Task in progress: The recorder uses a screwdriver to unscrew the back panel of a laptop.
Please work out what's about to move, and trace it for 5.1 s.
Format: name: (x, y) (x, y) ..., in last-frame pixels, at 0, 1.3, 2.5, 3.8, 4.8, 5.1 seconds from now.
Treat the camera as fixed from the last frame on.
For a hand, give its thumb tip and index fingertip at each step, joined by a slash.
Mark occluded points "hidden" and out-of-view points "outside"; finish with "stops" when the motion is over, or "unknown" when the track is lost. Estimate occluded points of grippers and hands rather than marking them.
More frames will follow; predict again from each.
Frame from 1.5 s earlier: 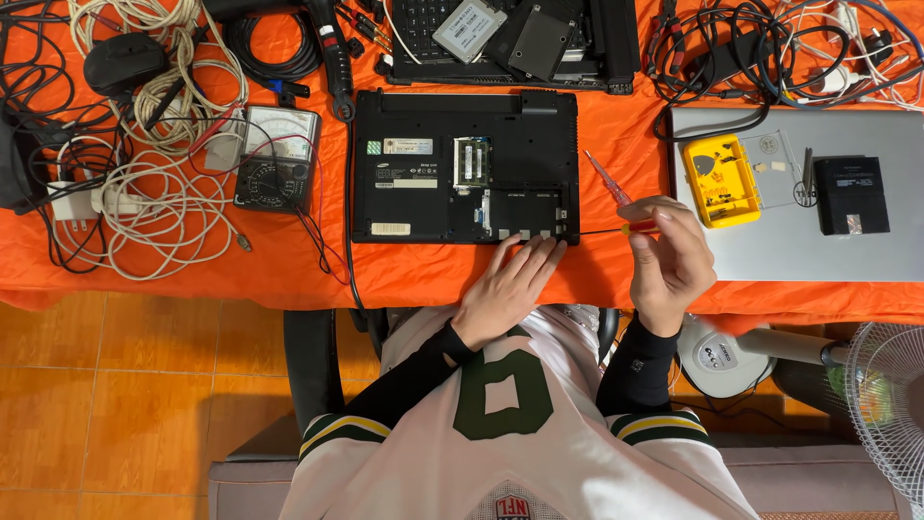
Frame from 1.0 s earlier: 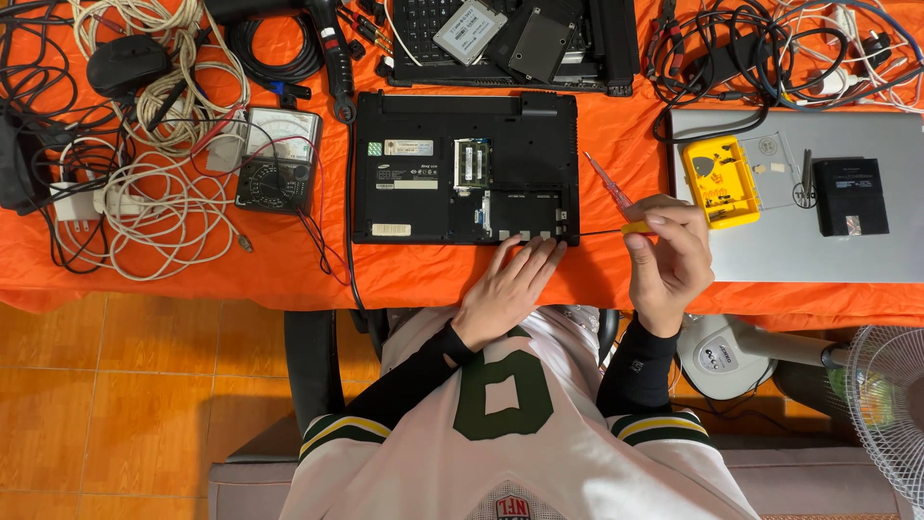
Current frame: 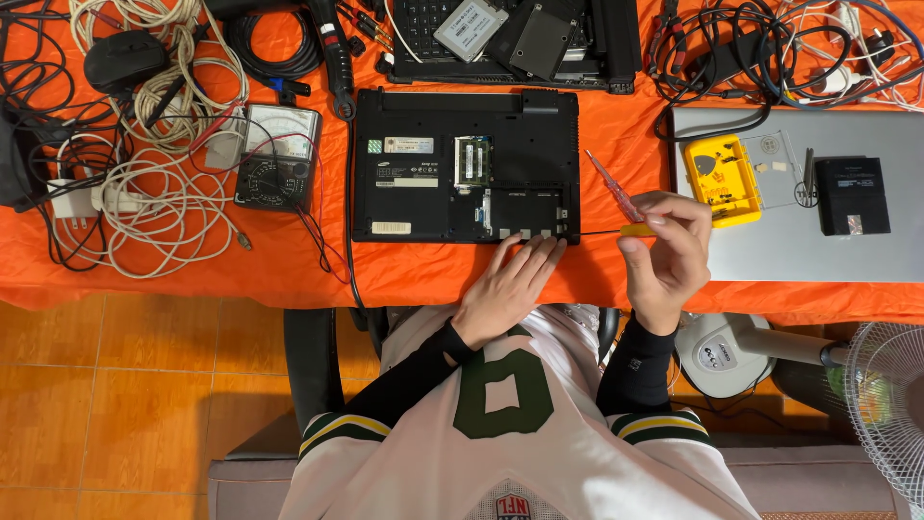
yellow and red screwdriver: (627, 231) (621, 228) (623, 215) (651, 216) (632, 205) (631, 206)
right hand: (622, 237)/(648, 215) (614, 231)/(637, 214) (626, 213)/(641, 183) (627, 234)/(626, 205) (623, 214)/(634, 194) (636, 206)/(648, 178)

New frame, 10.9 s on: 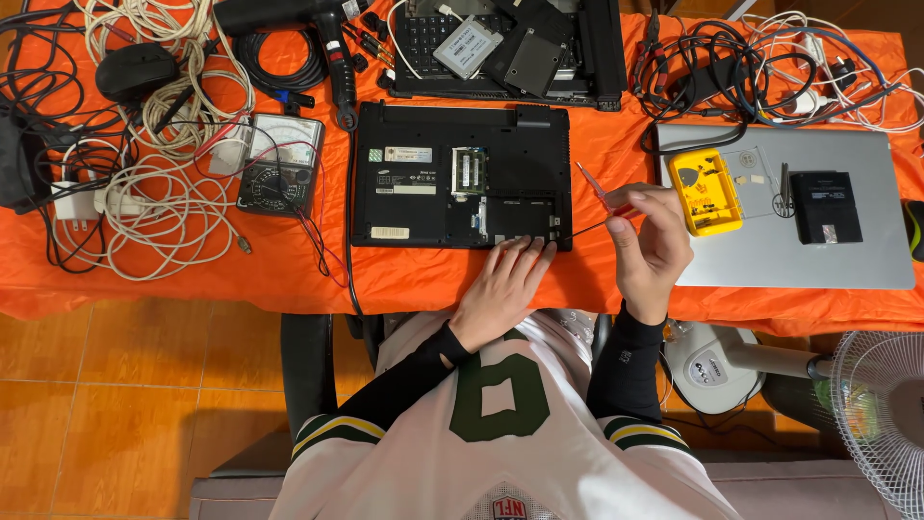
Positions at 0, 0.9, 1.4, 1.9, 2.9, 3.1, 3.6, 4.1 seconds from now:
yellow and red screwdriver: (612, 217) (612, 216) (610, 219) (608, 216) (643, 217) (644, 218) (626, 237) (626, 234)
left hand: (530, 289)/(548, 243) (528, 288)/(547, 244) (531, 294)/(546, 247) (537, 308)/(547, 249) (522, 301)/(541, 259) (520, 298)/(540, 262) (524, 310)/(540, 268) (522, 306)/(541, 271)
right hand: (604, 218)/(629, 194) (613, 218)/(635, 188) (614, 220)/(631, 189) (619, 215)/(636, 184) (664, 209)/(689, 189) (666, 208)/(693, 190) (638, 234)/(668, 215) (639, 231)/(669, 211)

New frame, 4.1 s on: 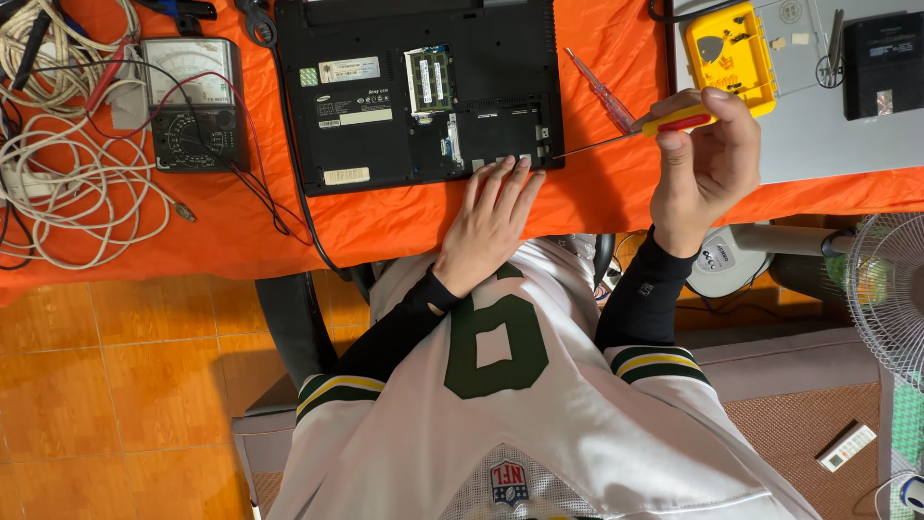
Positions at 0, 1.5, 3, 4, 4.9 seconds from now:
yellow and red screwdriver: (645, 130) (611, 140) (598, 128) (625, 121) (617, 134)
left hand: (513, 211)/(535, 170) (526, 212)/(540, 169) (533, 201)/(535, 161) (531, 204)/(536, 158) (526, 209)/(537, 161)
right hand: (663, 125)/(710, 95) (627, 139)/(647, 114) (602, 126)/(616, 90) (625, 115)/(645, 74) (615, 129)/(633, 101)

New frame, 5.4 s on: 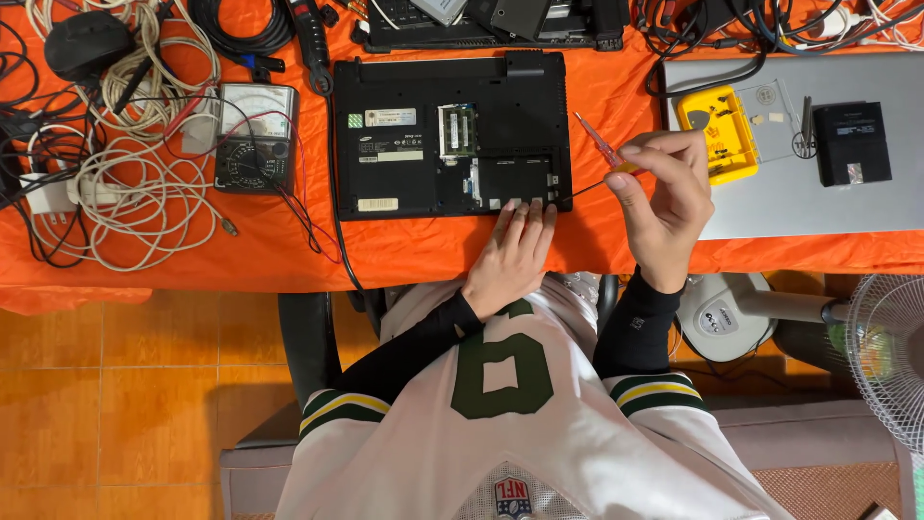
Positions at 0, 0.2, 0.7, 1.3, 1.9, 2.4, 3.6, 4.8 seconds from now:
right hand: (606, 173)/(626, 153) (617, 170)/(629, 142) (617, 174)/(631, 139) (601, 182)/(625, 152) (617, 173)/(629, 149) (621, 172)/(635, 149) (624, 178)/(639, 153) (637, 163)/(627, 139)

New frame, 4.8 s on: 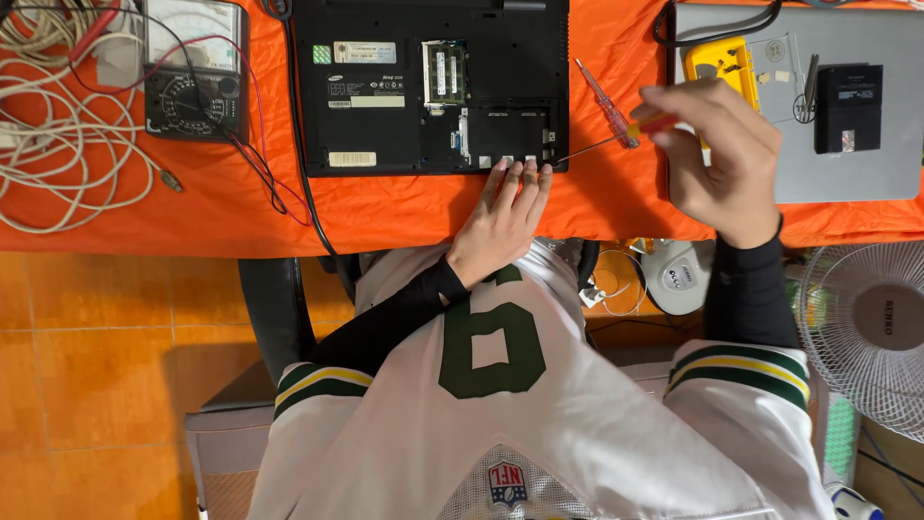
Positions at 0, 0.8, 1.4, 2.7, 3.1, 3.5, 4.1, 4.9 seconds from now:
yellow and red screwdriver: (628, 133) (626, 122) (628, 122) (637, 121) (636, 121) (656, 136) (665, 152) (661, 151)
left hand: (532, 210)/(541, 165) (537, 207)/(544, 163) (536, 205)/(541, 163) (536, 198)/(545, 158) (541, 199)/(548, 155) (547, 200)/(555, 153) stops
right hand: (662, 115)/(657, 84) (663, 101)/(647, 76) (653, 97)/(655, 92) (651, 108)/(655, 98) (671, 110)/(663, 84) (677, 133)/(677, 109) (674, 153)/(687, 138) (670, 148)/(683, 130)

